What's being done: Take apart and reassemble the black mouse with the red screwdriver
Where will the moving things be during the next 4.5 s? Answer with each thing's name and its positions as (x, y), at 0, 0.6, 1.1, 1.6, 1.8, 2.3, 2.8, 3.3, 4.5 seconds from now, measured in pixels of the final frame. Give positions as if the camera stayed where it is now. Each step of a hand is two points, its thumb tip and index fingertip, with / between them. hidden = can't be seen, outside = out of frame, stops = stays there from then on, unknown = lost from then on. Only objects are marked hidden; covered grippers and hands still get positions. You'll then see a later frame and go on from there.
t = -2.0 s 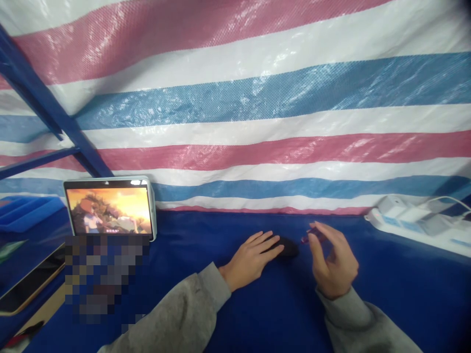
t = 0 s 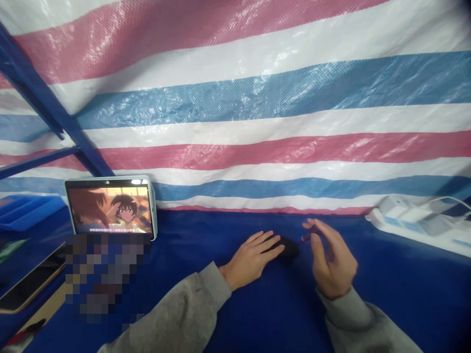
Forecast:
black computer mouse: (285, 247) (285, 248) (285, 247) (285, 248) (285, 248) (284, 247) (284, 247) (285, 247) (275, 244)
red screwdriver: (308, 235) (309, 237) (308, 236) (311, 236) (312, 236) (309, 233) (308, 233) (310, 234) (295, 274)
left hand: (268, 256)/(285, 248) (267, 256)/(285, 248) (268, 256)/(286, 249) (269, 255)/(286, 248) (268, 256)/(286, 248) (268, 256)/(285, 247) (267, 256)/(285, 247) (268, 256)/(285, 248) (267, 243)/(272, 234)
right hand: (312, 237)/(313, 222) (312, 235)/(312, 224) (311, 235)/(312, 221) (315, 236)/(316, 222) (311, 233)/(315, 222) (308, 236)/(315, 223) (312, 236)/(316, 221) (309, 237)/(316, 221) (293, 242)/(293, 233)

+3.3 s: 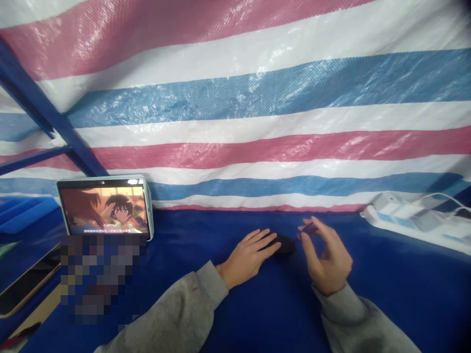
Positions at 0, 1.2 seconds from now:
black computer mouse: (281, 245) (272, 242)
red screwdriver: (305, 231) (291, 271)
left hand: (265, 254)/(282, 245) (263, 242)/(268, 232)
right hand: (304, 235)/(311, 219) (290, 240)/(290, 231)

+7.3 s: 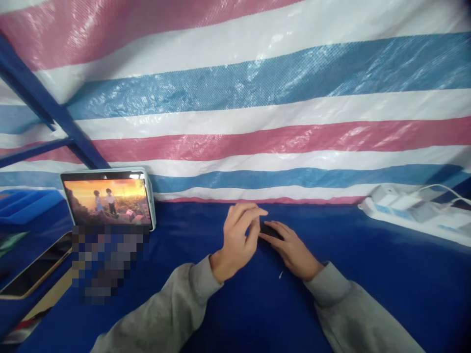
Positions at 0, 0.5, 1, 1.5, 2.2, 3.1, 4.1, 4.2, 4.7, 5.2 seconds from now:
red screwdriver: (285, 265) (285, 265) (285, 265) (285, 265) (289, 255) (285, 221) (292, 217) stops
left hand: (257, 222)/(262, 214) (258, 231)/(265, 226) (259, 232)/(267, 225) (261, 229)/(261, 219) (269, 239)/(269, 221) (272, 244)/(272, 227) stops
right hand: (274, 243)/(258, 235) (274, 241)/(271, 223) (274, 242)/(270, 222) (280, 235)/(275, 219) (287, 239)/(291, 233) (290, 221)/(291, 207) (294, 219)/(301, 199) (291, 222)/(298, 202) (296, 222)/(300, 202) (292, 221)/(300, 203)

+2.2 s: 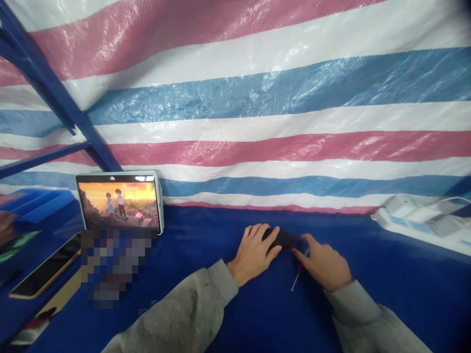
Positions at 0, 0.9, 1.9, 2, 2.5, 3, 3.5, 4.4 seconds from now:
red screwdriver: (301, 266) (301, 230) (309, 226) (309, 226) (310, 227) (311, 226) (312, 227) (310, 231)
left hand: (281, 247)/(280, 229) (284, 253)/(283, 235) (285, 255)/(286, 237) stops
right hand: (298, 248)/(302, 242) (304, 230)/(305, 216) (309, 228)/(316, 208) (305, 231)/(313, 211) (311, 231)/(316, 211) (307, 230)/(315, 212) (314, 231)/(319, 210) (308, 233)/(316, 216)

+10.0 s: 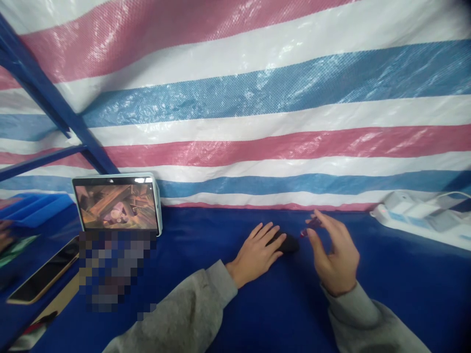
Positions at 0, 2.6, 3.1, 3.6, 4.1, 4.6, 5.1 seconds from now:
black computer mouse: (284, 242) (287, 246) (287, 246) (284, 244) (267, 231) (272, 234) (278, 241)
red screwdriver: (309, 227) hidden (313, 227) (300, 240) (288, 251) (282, 268) (278, 269)
left hand: (282, 254)/(287, 236) (285, 257)/(288, 241) (284, 257)/(288, 241) (283, 256)/(287, 238) (271, 238)/(268, 224) (270, 233)/(269, 225) (274, 239)/(274, 226)

